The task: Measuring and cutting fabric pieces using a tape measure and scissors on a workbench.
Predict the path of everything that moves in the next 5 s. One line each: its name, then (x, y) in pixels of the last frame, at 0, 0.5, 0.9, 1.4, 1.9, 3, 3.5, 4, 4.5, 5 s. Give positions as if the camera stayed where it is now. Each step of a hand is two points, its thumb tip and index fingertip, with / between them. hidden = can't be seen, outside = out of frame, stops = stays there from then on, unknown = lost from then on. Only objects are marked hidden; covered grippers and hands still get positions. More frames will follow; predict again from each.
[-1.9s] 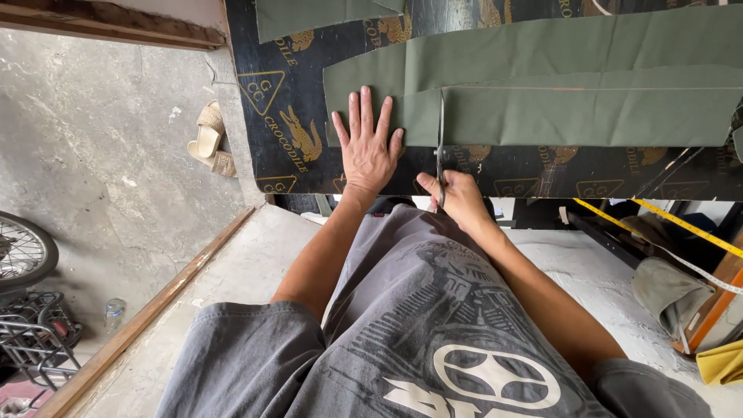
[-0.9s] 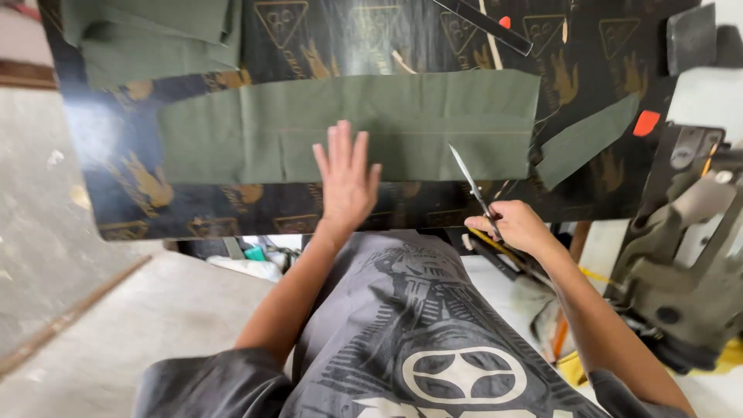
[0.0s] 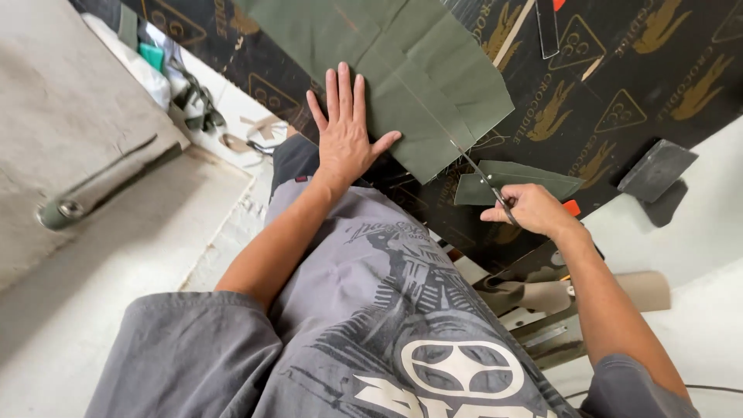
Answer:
metal tailor's scissors: (486, 183) (482, 172) (482, 170) (467, 154) (448, 135) (414, 94) (392, 73) (374, 56) (351, 37) (326, 15)
left hand: (402, 132)/(359, 76) (404, 137)/(360, 76) (405, 137)/(361, 75) (405, 138)/(361, 75) (404, 137)/(361, 74) (393, 126)/(355, 67) (314, 36)/outside (315, 30)/outside (314, 29)/outside (312, 29)/outside
right hand: (480, 216)/(515, 214) (477, 209)/(498, 206) (479, 206)/(513, 205) (459, 189)/(502, 182) (439, 171)/(486, 164) (406, 134)/(437, 140) (385, 118)/(416, 120) (369, 102)/(402, 104) (348, 87)/(392, 78) (323, 68)/(367, 57)

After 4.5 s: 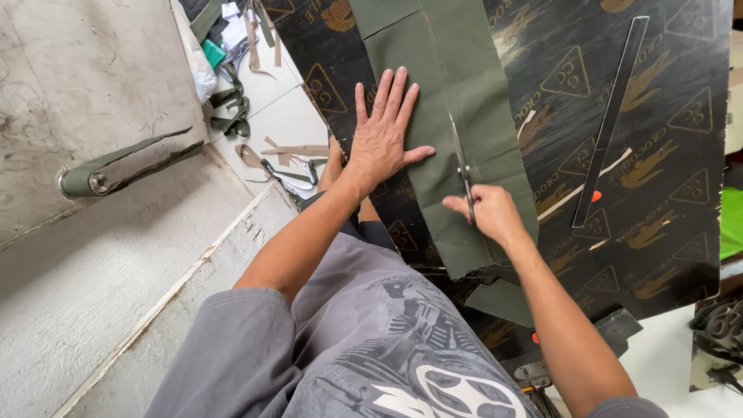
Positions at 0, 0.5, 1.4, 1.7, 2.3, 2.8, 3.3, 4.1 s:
metal tailor's scissors: (463, 170) (455, 150) (448, 123) (445, 104) (437, 79) (439, 76) (469, 40) (470, 310)
left hand: (437, 151)/(416, 84) (433, 149)/(413, 83) (428, 153)/(411, 82) (430, 131)/(411, 76) (414, 83)/(405, 40) (414, 88)/(400, 49) (418, 89)/(397, 58) (456, 230)/(485, 231)
right hand: (444, 201)/(483, 212) (434, 182)/(475, 192) (427, 156)/(451, 172) (424, 137)/(450, 154) (416, 115)/(450, 132) (429, 114)/(456, 133) (465, 89)/(519, 81) (447, 314)/(435, 331)

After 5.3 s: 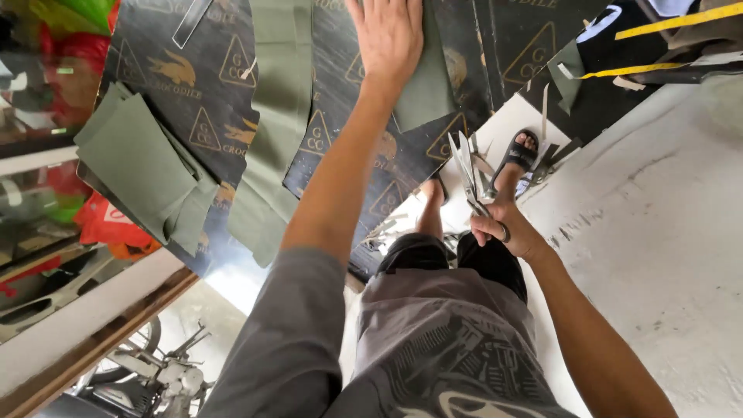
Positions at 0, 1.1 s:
right hand: (468, 216)/(480, 241) (508, 203)/(487, 225)

